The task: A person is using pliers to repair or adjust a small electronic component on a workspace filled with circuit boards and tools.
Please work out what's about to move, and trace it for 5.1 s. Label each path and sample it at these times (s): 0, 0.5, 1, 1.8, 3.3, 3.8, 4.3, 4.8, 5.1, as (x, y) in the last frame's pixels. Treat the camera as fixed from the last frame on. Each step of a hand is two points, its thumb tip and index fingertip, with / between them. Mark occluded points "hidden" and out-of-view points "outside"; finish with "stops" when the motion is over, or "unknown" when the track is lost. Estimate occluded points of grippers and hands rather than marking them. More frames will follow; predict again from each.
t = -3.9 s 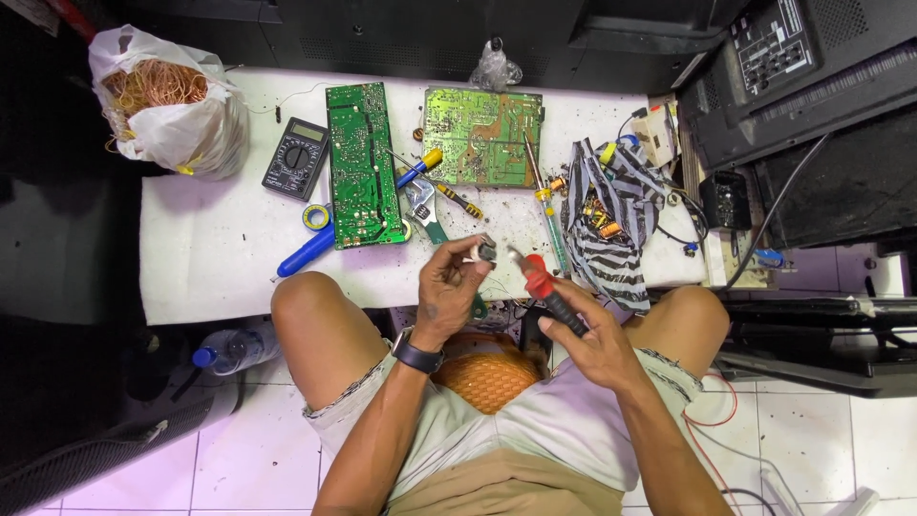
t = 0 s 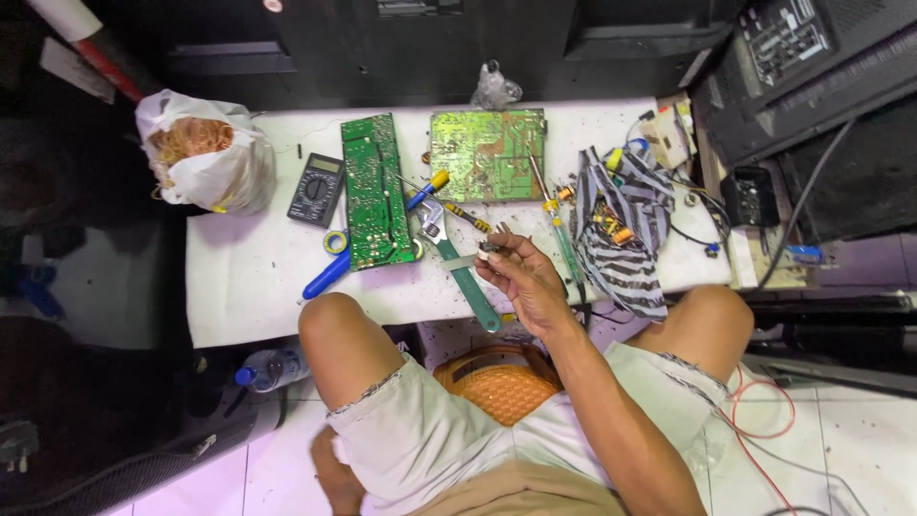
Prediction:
small black and white electronic component: (489, 251) (486, 262) (478, 254) (481, 262) (486, 272) stops
right hand: (492, 258)/(493, 240) (491, 267)/(498, 247) (486, 258)/(490, 242) (489, 276)/(493, 252) (498, 280)/(499, 259) (491, 275)/(492, 254) (500, 275)/(504, 252) stops

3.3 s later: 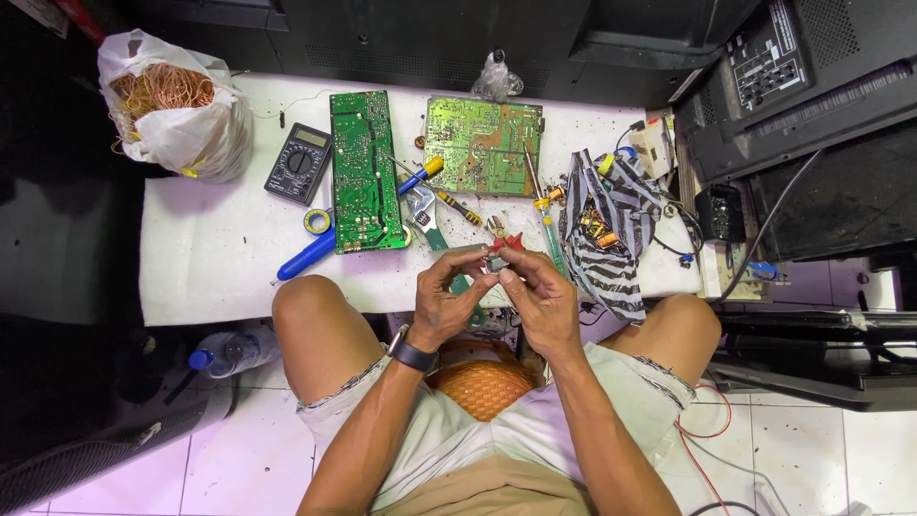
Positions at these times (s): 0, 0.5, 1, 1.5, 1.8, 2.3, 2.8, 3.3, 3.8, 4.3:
small black and white electronic component: (494, 264) (489, 258) (487, 259) (492, 260) (492, 260) (489, 252) (460, 251) (451, 242) (453, 246) (459, 246)
red and black handled cutting pliers: (507, 245) (507, 245) (507, 245) (507, 245) (507, 245) (509, 245) (511, 250) (504, 288) (496, 293) (496, 289)
left hand: (499, 276)/(485, 248) (493, 274)/(475, 248) (491, 271)/(479, 247) (494, 271)/(487, 248) (496, 272)/(484, 250) (488, 264)/(484, 234) (444, 243)/(469, 214) (433, 239)/(457, 223) (437, 239)/(451, 242) (453, 246)/(458, 236)
right hand: (506, 272)/(507, 251) (500, 267)/(501, 246) (509, 267)/(512, 245) (503, 271)/(513, 245) (506, 269)/(514, 245) (493, 295)/(512, 263) (515, 283)/(525, 272) (535, 309)/(519, 310) (503, 321)/(500, 330) (498, 318)/(498, 331)

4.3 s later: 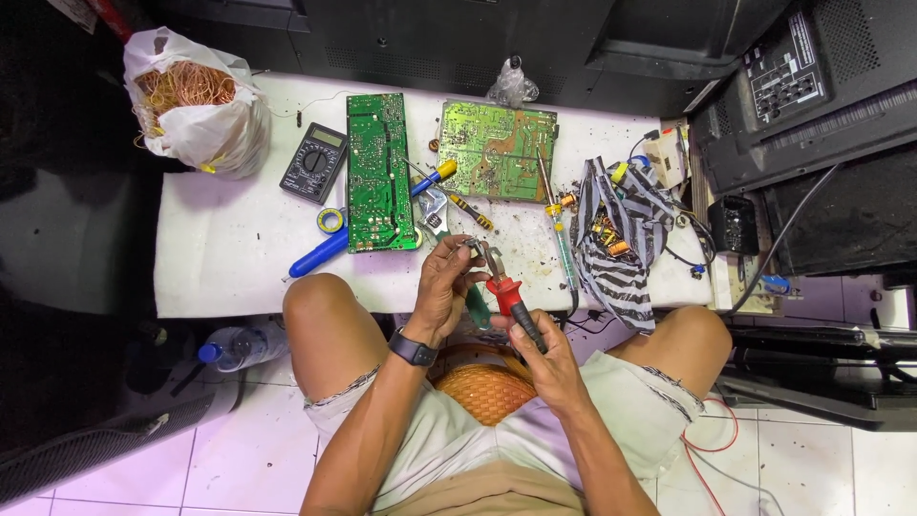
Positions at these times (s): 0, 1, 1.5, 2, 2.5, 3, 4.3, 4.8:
small black and white electronic component: (471, 248) (467, 244) (471, 256) (464, 245) (464, 255) (497, 285) (520, 276) (486, 267)
red and black handled cutting pliers: (507, 292) (515, 291) (500, 275) (508, 281) (505, 289) (543, 330) (570, 293) (542, 249)
left hand: (465, 248)/(470, 238) (457, 242)/(466, 228) (461, 252)/(474, 238) (456, 245)/(465, 225) (465, 261)/(460, 234) (495, 293)/(496, 260) (527, 285)/(507, 267) (481, 271)/(480, 249)
right hand: (510, 321)/(509, 334) (525, 322)/(515, 329) (512, 319)/(518, 300) (511, 324)/(514, 319) (500, 345)/(516, 328) (538, 393)/(555, 370) (575, 330)/(558, 338) (535, 276)/(539, 280)

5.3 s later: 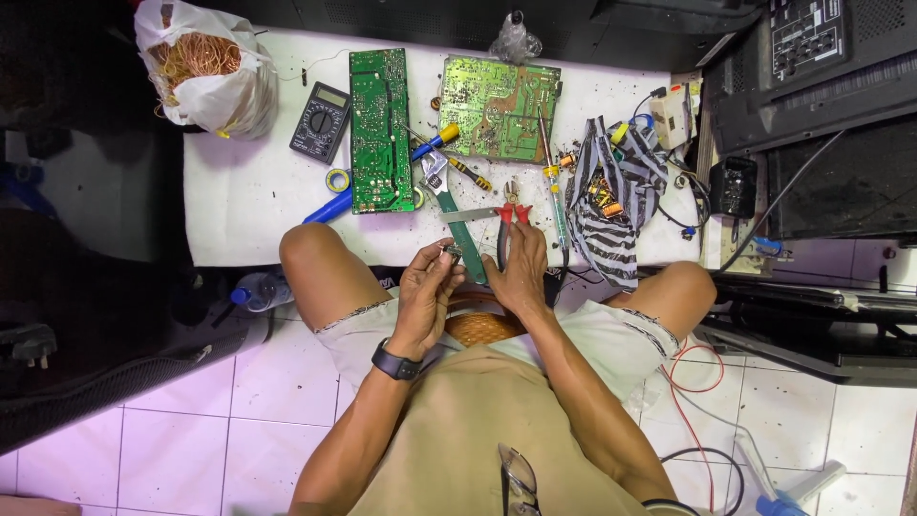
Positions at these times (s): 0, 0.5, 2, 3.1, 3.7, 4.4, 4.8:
small black and white electronic component: (451, 254) (488, 263) (499, 280) stops
left hand: (444, 257)/(448, 240) (478, 269)/(482, 246) (491, 286)/(492, 263) (493, 283)/(493, 264) (489, 281)/(495, 260) stops
right hand: (487, 256)/(509, 227) (498, 282)/(507, 252) (510, 295)/(513, 271) (508, 290)/(509, 263) stops

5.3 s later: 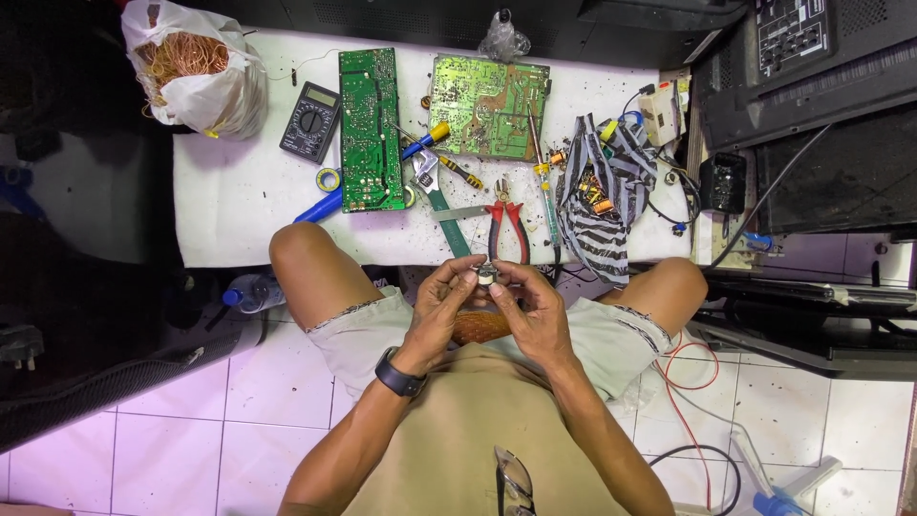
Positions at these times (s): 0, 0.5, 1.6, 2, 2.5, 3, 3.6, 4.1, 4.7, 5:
small black and white electronic component: (486, 274) (485, 274) (492, 277) (481, 274) (473, 282) (444, 262) stops
red and black handled cutting pliers: (506, 211) (506, 211) (506, 211) (506, 211) (506, 211) (506, 211) (504, 215) (530, 233) (484, 294) (484, 299)
left hand: (473, 274)/(482, 257) (480, 283)/(475, 267) (489, 290)/(485, 263) (471, 282)/(477, 259) (472, 292)/(471, 255) (450, 275)/(444, 244) (440, 275)/(438, 245) (436, 271)/(436, 238) stops
right hand: (492, 288)/(496, 262) (494, 286)/(492, 257) (494, 289)/(497, 263) (485, 284)/(485, 261) (480, 293)/(488, 276) (490, 280)/(495, 255) (491, 253)/(506, 232) (518, 265)/(522, 248) (484, 322)/(485, 316) (482, 329)/(482, 310)

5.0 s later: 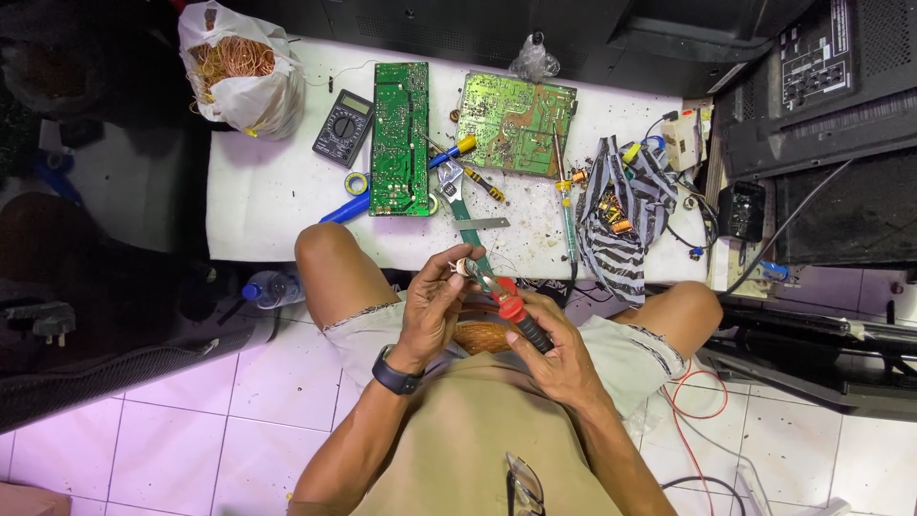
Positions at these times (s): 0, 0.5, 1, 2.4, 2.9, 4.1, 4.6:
small black and white electronic component: (466, 268) (465, 271) (463, 268) (478, 291) (490, 292) (486, 277) (472, 269)
red and black handled cutting pliers: (510, 304) (506, 307) (504, 305) (508, 266) (514, 255) (543, 254) (530, 269)
left hand: (459, 276)/(465, 244) (451, 274)/(463, 242) (455, 276)/(457, 248) (488, 303)/(469, 265) (492, 306)/(487, 274) (481, 285)/(479, 261) (473, 281)/(461, 259)
right hand: (505, 334)/(506, 315) (503, 340)/(503, 316) (501, 339)/(501, 316) (490, 297)/(497, 296) (510, 287)/(510, 294) (529, 283)/(528, 277) (525, 301)/(523, 293)

